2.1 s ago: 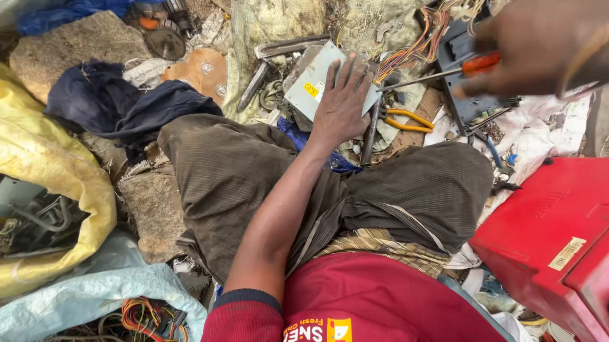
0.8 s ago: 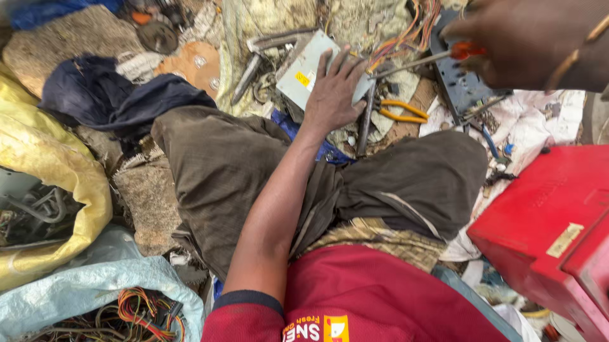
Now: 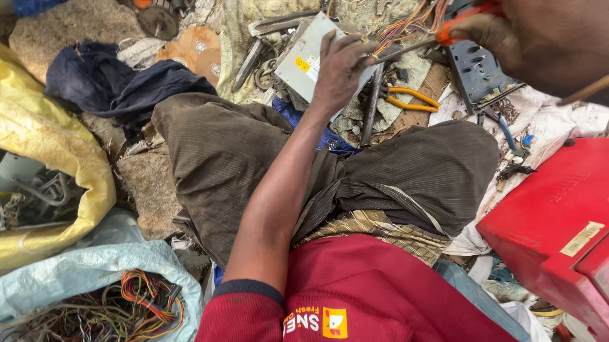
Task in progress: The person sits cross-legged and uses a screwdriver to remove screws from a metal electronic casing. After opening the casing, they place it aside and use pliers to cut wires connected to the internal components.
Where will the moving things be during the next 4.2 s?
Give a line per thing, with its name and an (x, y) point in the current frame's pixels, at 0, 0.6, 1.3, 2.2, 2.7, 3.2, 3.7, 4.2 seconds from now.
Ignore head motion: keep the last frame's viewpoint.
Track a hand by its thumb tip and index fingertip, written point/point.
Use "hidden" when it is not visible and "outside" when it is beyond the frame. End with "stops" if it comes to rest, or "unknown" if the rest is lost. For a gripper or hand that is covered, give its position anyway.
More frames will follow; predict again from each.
red-handled screwdriver: (439, 37) (428, 21) (438, 16) (444, 27) (429, 22) (425, 20) (431, 16) (472, 63)
left hand: (372, 59)/(379, 44) (413, 232)/(433, 227) (388, 54)/(392, 43) (382, 59)/(384, 53) (376, 77)/(375, 45) (383, 65)/(377, 54) (375, 73)/(370, 57) (378, 51)/(373, 37)
right hand: (463, 29)/(462, 30) (452, 48)/(449, 31) (476, 28)/(451, 6) (459, 31)/(455, 19) (465, 42)/(463, 34) (408, 27)/(419, 17) (402, 31)/(411, 22) (500, 59)/(488, 57)

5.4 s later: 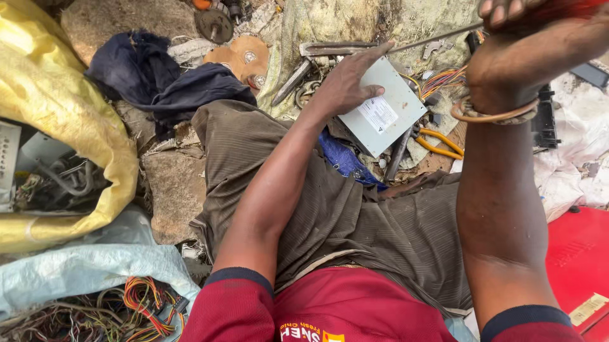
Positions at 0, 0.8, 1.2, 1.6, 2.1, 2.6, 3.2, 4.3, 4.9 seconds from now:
red-handled screwdriver: (481, 25) (465, 17) (432, 14) (441, 40) (506, 54) (497, 67) (499, 78) (452, 47) (454, 44)
grey metal power supply box with wires: (377, 106) (379, 113) (380, 118) (384, 129) (384, 127) (382, 128) (388, 131) (382, 128) (380, 132)
left hand: (384, 92)/(390, 40) (386, 109)/(380, 53) (386, 117)/(378, 65) (386, 124)/(379, 80) (388, 124)/(383, 76) (389, 125)/(379, 73) (391, 128)/(380, 79) (393, 111)/(395, 73) (383, 110)/(390, 76)
right hand: outside/(538, 11) outside/(522, 34) outside/(499, 3) outside/(505, 11) (492, 50)/(506, 36) (507, 75)/(510, 60) (497, 88)/(510, 73) (464, 40)/(470, 19) (517, 48)/(514, 56)

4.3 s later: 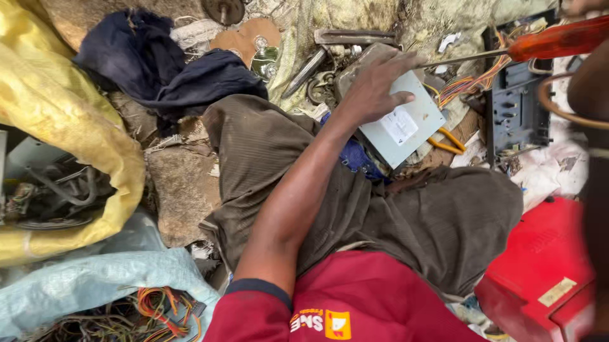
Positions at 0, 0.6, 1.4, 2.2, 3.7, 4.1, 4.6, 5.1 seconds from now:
red-handled screwdriver: (507, 51) (507, 47) (509, 41) (477, 83) (492, 57) (486, 53) (495, 71) (495, 74)
grey metal power supply box with wires: (396, 116) (395, 121) (395, 116) (415, 102) (417, 100) (419, 106) stops
left hand: (409, 98)/(416, 58) (399, 98)/(413, 62) (391, 101)/(390, 63) (390, 110)/(394, 70) (386, 111)/(385, 64) (406, 88)/(420, 64) (422, 80)/(427, 77) (423, 87)/(421, 79)
right hand: (524, 46)/(532, 23) (577, 62)/(568, 67) outside outside/(569, 80) (532, 62)/(523, 53) (506, 61)/(516, 29) (505, 100)/(507, 64) (511, 94)/(508, 61)

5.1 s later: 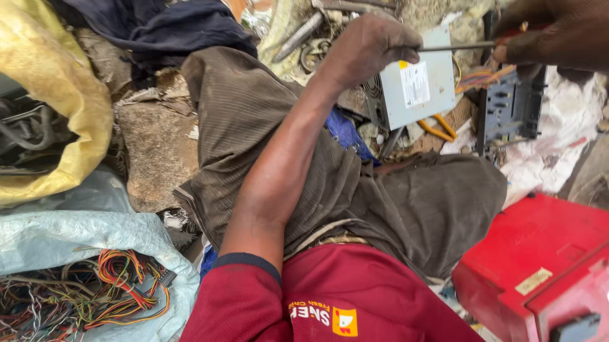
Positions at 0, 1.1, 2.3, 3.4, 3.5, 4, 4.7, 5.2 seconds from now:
red-handled screwdriver: (493, 46) (450, 45) hidden outside outside (465, 43) (462, 54) (471, 36)
grey metal power supply box with wires: (413, 81) (415, 80) (413, 79) (400, 75) (393, 74) (411, 76) (416, 79) (416, 78)
left hand: (419, 57)/(418, 48) (397, 56)/(398, 45) (375, 32)/(372, 16) (395, 59)/(399, 50) (393, 60)/(396, 53) (394, 59)/(395, 50) (397, 62)/(401, 52) (394, 58)/(403, 44)
right hand: (507, 66)/(507, 33) (460, 81)/(439, 51) outside/(481, 4) outside outside (489, 32)/(486, 20) (460, 87)/(475, 50) (474, 52)/(467, 14)

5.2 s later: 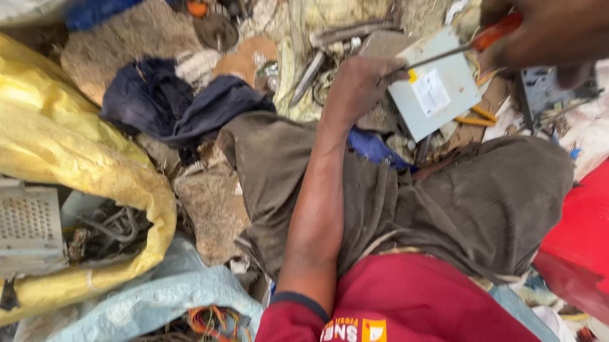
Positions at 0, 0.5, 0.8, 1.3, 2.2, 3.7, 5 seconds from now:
red-handled screwdriver: (472, 46) (474, 47) (475, 48) (427, 55) (470, 47) (520, 198) (528, 182)
left hand: (402, 76)/(408, 61) (407, 72)/(410, 62) (407, 75)/(406, 65) (402, 73)/(401, 62) (402, 72)/(400, 61) (367, 59)/(361, 60) (70, 186)/(78, 175)

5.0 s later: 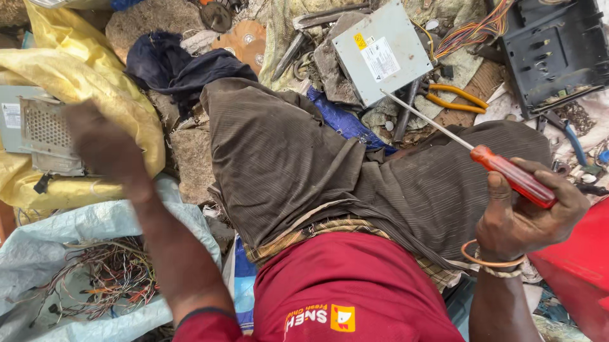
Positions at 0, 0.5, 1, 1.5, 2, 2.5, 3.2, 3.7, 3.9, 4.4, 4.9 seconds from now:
red-handled screwdriver: (473, 150) (461, 117) (436, 97) (463, 80) (494, 126) (506, 96) (471, 90) (461, 76) (505, 90) (490, 93) (419, 57)
grey metal power supply box with wires: (382, 53) (386, 54) (390, 50) (385, 51) (388, 50) (389, 51) (390, 51) (396, 51) (394, 54) stops
left hand: (89, 110)/(96, 105) (372, 115)/(394, 78) (384, 103)/(401, 97) (386, 118)/(376, 39) (391, 123)/(380, 48) (393, 111)/(380, 41) (389, 106)/(378, 36) (393, 108)/(382, 37) (393, 105)/(381, 38) (393, 109)/(381, 39) (392, 105)/(380, 38)
right hand: (492, 173)/(546, 178) (491, 141)/(529, 124) (473, 118)/(500, 98) (497, 86)/(500, 64) (526, 151)/(512, 116) (529, 99)/(529, 90) (493, 116)/(498, 64) (503, 78)/(486, 58) (507, 102)/(515, 83) (494, 106)/(494, 82) (425, 41)/(432, 27)

